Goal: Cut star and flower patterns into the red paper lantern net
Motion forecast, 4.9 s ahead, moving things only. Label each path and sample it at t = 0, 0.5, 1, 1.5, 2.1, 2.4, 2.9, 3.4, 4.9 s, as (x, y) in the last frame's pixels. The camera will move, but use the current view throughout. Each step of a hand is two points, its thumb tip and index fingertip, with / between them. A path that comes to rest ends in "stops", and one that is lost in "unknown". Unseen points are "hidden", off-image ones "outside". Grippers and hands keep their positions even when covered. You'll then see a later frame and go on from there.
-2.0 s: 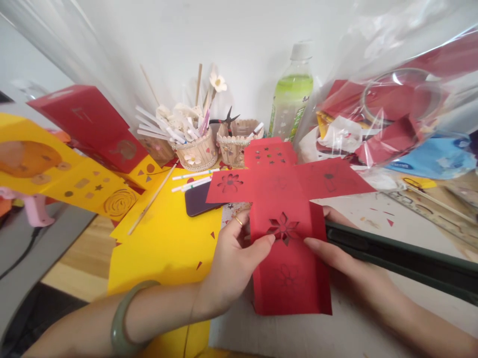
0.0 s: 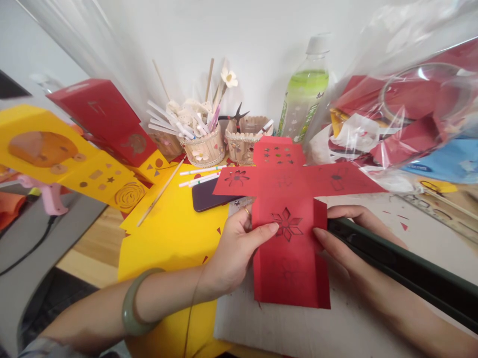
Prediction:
red paper lantern net: (285, 201) (285, 197) (281, 204) (280, 204) (283, 201) (276, 202) (265, 212) (263, 214) (263, 217)
black craft knife: (400, 266) (406, 264) (355, 293) (431, 229) (431, 263) (418, 264) (410, 239) (393, 264) (366, 267)
left hand: (282, 222)/(282, 209) (269, 215)/(260, 202) (292, 276)/(303, 273) (313, 298)/(302, 274) (309, 287)/(302, 265) (314, 291)/(310, 266) (314, 289)/(320, 272) (304, 270)/(312, 258) (300, 269)/(313, 256)
right hand: (315, 225)/(322, 221) (316, 217)/(321, 210) (313, 222)/(308, 214) (341, 219)/(339, 219) (329, 242)/(331, 242) (328, 237)/(331, 232) (328, 231)/(329, 230) (329, 240)/(329, 237) (326, 247)/(326, 243)

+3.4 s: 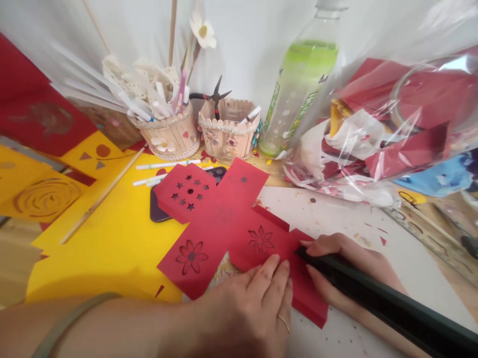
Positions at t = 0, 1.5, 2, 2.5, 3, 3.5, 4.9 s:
red paper lantern net: (239, 225) (239, 227) (239, 226) (239, 227) (239, 227) (249, 223) (246, 232)
black craft knife: (385, 303) (352, 303) (354, 301) (367, 307) (367, 307) (391, 303) (397, 337)
left hand: (282, 305)/(291, 282) (277, 299)/(292, 279) (278, 300)/(291, 279) (279, 303)/(291, 281) (277, 305)/(291, 281) (276, 310)/(286, 296) (254, 343)/(269, 319)
right hand: (312, 261)/(312, 259) (308, 267)/(309, 267) (311, 267)/(311, 271) (310, 271)/(312, 278) (313, 272)/(317, 281) (326, 271)/(326, 268) (302, 299)/(301, 308)

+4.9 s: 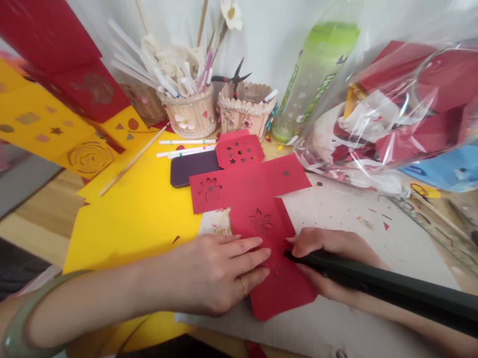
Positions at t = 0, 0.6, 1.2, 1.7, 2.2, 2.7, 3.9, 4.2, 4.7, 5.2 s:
red paper lantern net: (255, 201) (256, 203) (255, 204) (256, 203) (256, 203) (254, 204) (246, 210) (238, 211) (231, 219) (231, 219)
black craft knife: (381, 284) (357, 266) (349, 264) (348, 264) (346, 263) (344, 291) (342, 310) (339, 313) (340, 319) (333, 317)
left hand: (255, 280)/(268, 272) (249, 275)/(263, 272) (248, 275)/(263, 273) (246, 274)/(261, 273) (246, 274)/(261, 273) (245, 286)/(261, 273) (249, 289)/(264, 278) (254, 304)/(270, 281) (281, 331)/(272, 285) (282, 322)/(272, 281)
right hand: (300, 259)/(298, 261) (286, 256)/(285, 260) (286, 258)/(286, 263) (285, 257)/(287, 269) (288, 259)/(291, 268) (289, 262)/(290, 269) (293, 270)/(293, 282) (290, 267)/(293, 280) (294, 268)/(291, 281) (294, 274)/(293, 292)

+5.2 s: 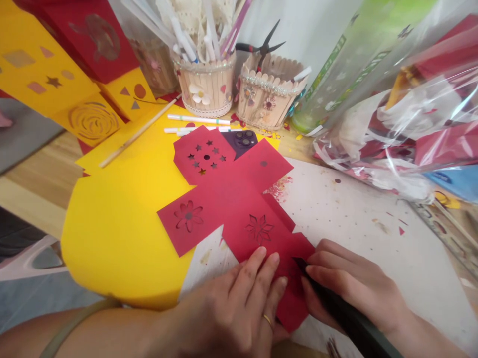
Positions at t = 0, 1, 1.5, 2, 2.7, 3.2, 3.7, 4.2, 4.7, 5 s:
red paper lantern net: (242, 208) (243, 209) (242, 209) (241, 211) (229, 232) (232, 225) (231, 228) (231, 230) stops
black craft knife: (350, 318) (337, 318) (338, 322) (415, 306) (462, 310) (400, 284) (370, 276) (353, 271) (347, 270) (346, 269)
left hand: (290, 316)/(283, 275) (293, 320)/(283, 274) (291, 321)/(283, 275) (280, 310)/(282, 277) (290, 303)/(303, 275) (294, 277)/(305, 265) (286, 271)/(300, 260) (284, 273)/(298, 260) (284, 278)/(297, 262) (283, 272)/(298, 260)
right hand: (306, 270)/(308, 289) (307, 274)/(311, 306) (308, 277)/(312, 307) (327, 261)/(335, 262) (337, 240)/(342, 240) (321, 236)/(326, 230) (316, 239)/(322, 232) (312, 237)/(318, 239) (312, 239)/(317, 244) (311, 243)/(316, 243)

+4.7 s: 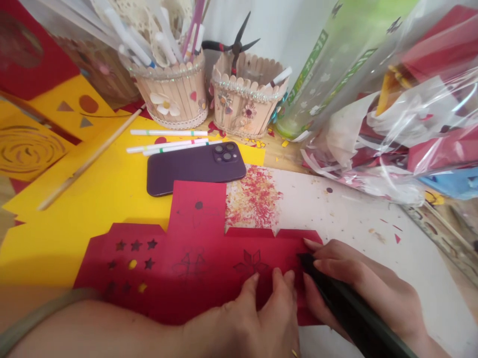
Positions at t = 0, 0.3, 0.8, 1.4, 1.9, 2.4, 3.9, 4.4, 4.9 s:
red paper lantern net: (219, 265) (219, 265) (217, 264) (217, 265) (222, 278) (259, 307) (270, 173) (263, 172) (262, 170)
black craft knife: (353, 313) (352, 313) (363, 322) (406, 306) outside hidden hidden (469, 267) (395, 242)
left hand: (283, 318)/(295, 293) (280, 311)/(296, 292) (280, 318)/(295, 295) (283, 326)/(301, 302) outside outside (243, 241)/(247, 224) (255, 276)/(260, 256) (251, 272)/(259, 255)
right hand: (308, 268)/(316, 280) (309, 273)/(314, 281) (314, 281)/(318, 288) (326, 268)/(336, 265) (317, 234)/(317, 214) (292, 240)/(308, 215) unknown

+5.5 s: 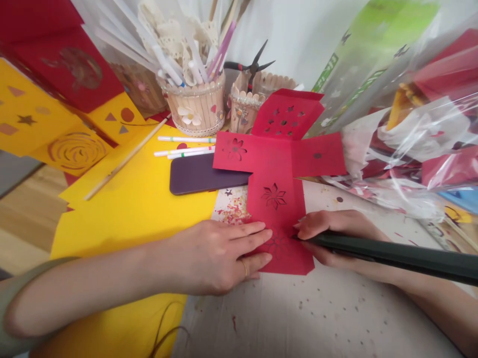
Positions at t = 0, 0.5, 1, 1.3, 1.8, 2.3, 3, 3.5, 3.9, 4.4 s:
red paper lantern net: (273, 179) (273, 179) (273, 179) (273, 179) (254, 183) (234, 202) (234, 201) (234, 204) (222, 224) (225, 227)
black craft knife: (392, 256) (388, 264) (387, 272) (409, 278) (427, 279) (421, 283) (413, 273) (415, 291) (409, 313) (367, 293)
left hand: (260, 271)/(266, 256) (261, 271)/(266, 257) (259, 269)/(267, 257) (265, 275)/(268, 258) (269, 292)/(278, 282) (277, 300)/(289, 279) (274, 295)/(287, 275) (272, 295)/(287, 274) (290, 301)/(304, 273) (276, 285)/(293, 266)
right hand: (301, 241)/(299, 243) (300, 239)/(306, 244) (302, 242)/(309, 247) (301, 243)/(306, 245) (304, 241)/(304, 242) (306, 242)/(304, 247) (309, 243)/(309, 251) (305, 242)/(306, 246) (305, 249)/(307, 247) (309, 246)/(306, 251)

